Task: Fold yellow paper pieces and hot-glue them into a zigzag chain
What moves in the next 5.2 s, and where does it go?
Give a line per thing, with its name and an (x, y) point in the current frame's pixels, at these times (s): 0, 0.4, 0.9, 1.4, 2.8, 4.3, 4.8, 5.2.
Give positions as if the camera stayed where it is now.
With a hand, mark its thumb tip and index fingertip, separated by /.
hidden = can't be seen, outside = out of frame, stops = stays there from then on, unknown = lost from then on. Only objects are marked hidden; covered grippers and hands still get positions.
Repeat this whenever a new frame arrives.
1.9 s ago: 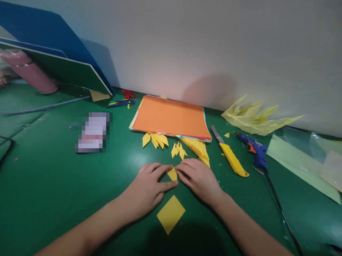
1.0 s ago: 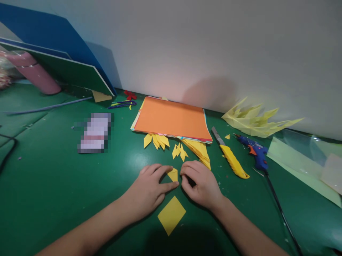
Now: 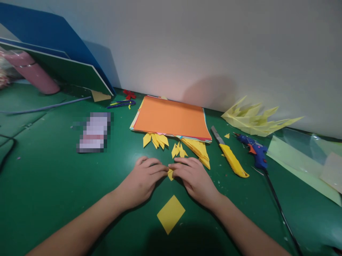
yellow folded paper petal: (170, 174) (172, 171) (172, 169) (173, 167) (174, 167) (174, 176) stops
left hand: (157, 175)/(170, 177) (157, 175)/(172, 174) (170, 174)/(171, 176) (169, 174)/(173, 176) (164, 177)/(174, 178) (165, 182)/(174, 181) stops
right hand: (180, 172)/(170, 178) (177, 172)/(171, 175) (173, 174)/(172, 178) (175, 172)/(175, 177) (180, 168)/(178, 171) (177, 170)/(175, 175) (176, 174)/(173, 178) (177, 174)/(173, 177)

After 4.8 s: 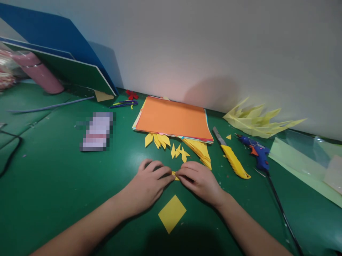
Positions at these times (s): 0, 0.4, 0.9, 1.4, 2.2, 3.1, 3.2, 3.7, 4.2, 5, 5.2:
left hand: (166, 181)/(176, 180) (165, 182)/(177, 179) (166, 181)/(177, 179) (166, 181)/(176, 179) (165, 182)/(177, 181) (160, 176)/(172, 179) (161, 177)/(171, 179) (167, 178)/(170, 181) (170, 176)/(170, 178) stops
right hand: (178, 174)/(174, 178) (178, 174)/(174, 177) (178, 174)/(175, 177) (179, 174)/(175, 177) (183, 176)/(181, 182) (177, 178)/(173, 182) (177, 179)/(173, 183) (174, 181)/(175, 183) (178, 176)/(180, 181) (179, 174)/(176, 176) (178, 174)/(173, 174)

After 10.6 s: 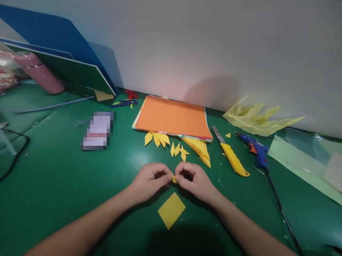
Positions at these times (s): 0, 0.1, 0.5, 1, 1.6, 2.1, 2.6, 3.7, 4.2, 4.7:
yellow folded paper petal: (174, 179) (174, 179) (173, 175) (171, 170) (172, 169) (171, 169) (171, 169) (174, 169) (177, 169) (176, 167)
left hand: (172, 176)/(172, 181) (174, 176)/(173, 180) (173, 172)/(171, 176) (172, 169)/(168, 173) (171, 166)/(166, 176) (172, 168)/(172, 168) (170, 171)/(169, 176) (176, 175)/(169, 178) (177, 173)/(169, 179) (177, 171)/(170, 177)
right hand: (176, 177)/(178, 181) (175, 176)/(179, 180) (174, 172)/(175, 177) (174, 170)/(174, 174) (182, 166)/(180, 163) (176, 171)/(173, 172) (174, 173)/(170, 177) (175, 171)/(176, 172) (174, 172)/(181, 165) (177, 171)/(182, 162)

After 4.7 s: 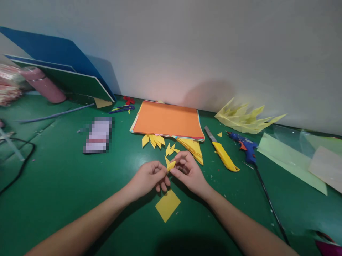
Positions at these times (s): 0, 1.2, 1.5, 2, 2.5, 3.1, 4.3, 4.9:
yellow folded paper petal: (171, 166) (177, 164) (177, 164) (174, 166) (171, 162) (170, 155) stops
yellow paper square: (168, 206) (168, 206) (168, 206) (168, 206) (168, 206) (168, 206) (168, 179) (166, 168)
left hand: (172, 170)/(166, 175) (174, 171)/(167, 172) (177, 174)/(170, 171) (173, 171)/(169, 177) (167, 164)/(164, 166) (170, 176)/(174, 170) (171, 187)/(164, 171) (158, 168)/(160, 170)
right hand: (171, 169)/(176, 161) (175, 165)/(185, 161) (175, 164)/(187, 162) (171, 168)/(171, 164) (175, 161)/(171, 158) (182, 159)/(172, 153) (169, 177)/(166, 172) (174, 167)/(170, 167)

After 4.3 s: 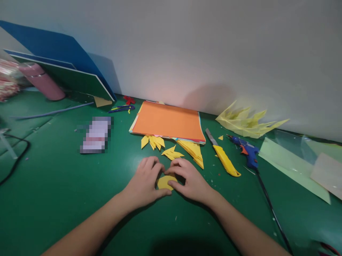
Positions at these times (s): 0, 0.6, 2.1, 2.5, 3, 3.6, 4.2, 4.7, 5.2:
yellow paper square: (167, 183) (165, 171) (172, 173) (172, 174) (172, 174) (173, 173) (171, 170) (172, 172) (170, 174)
left hand: (170, 191)/(163, 174) (157, 171)/(159, 173) (171, 175)/(169, 171) (170, 176)/(170, 175) (171, 175)/(171, 174) (170, 175)/(167, 176) (169, 172)/(173, 172) (169, 175)/(175, 177) (166, 175)/(175, 178)
right hand: (169, 180)/(165, 175) (173, 170)/(170, 170) (172, 169)/(177, 164) (173, 169)/(178, 164) (172, 169)/(177, 164) (173, 168)/(178, 163) (173, 169)/(177, 158) (177, 165)/(181, 161) (175, 168)/(177, 164)

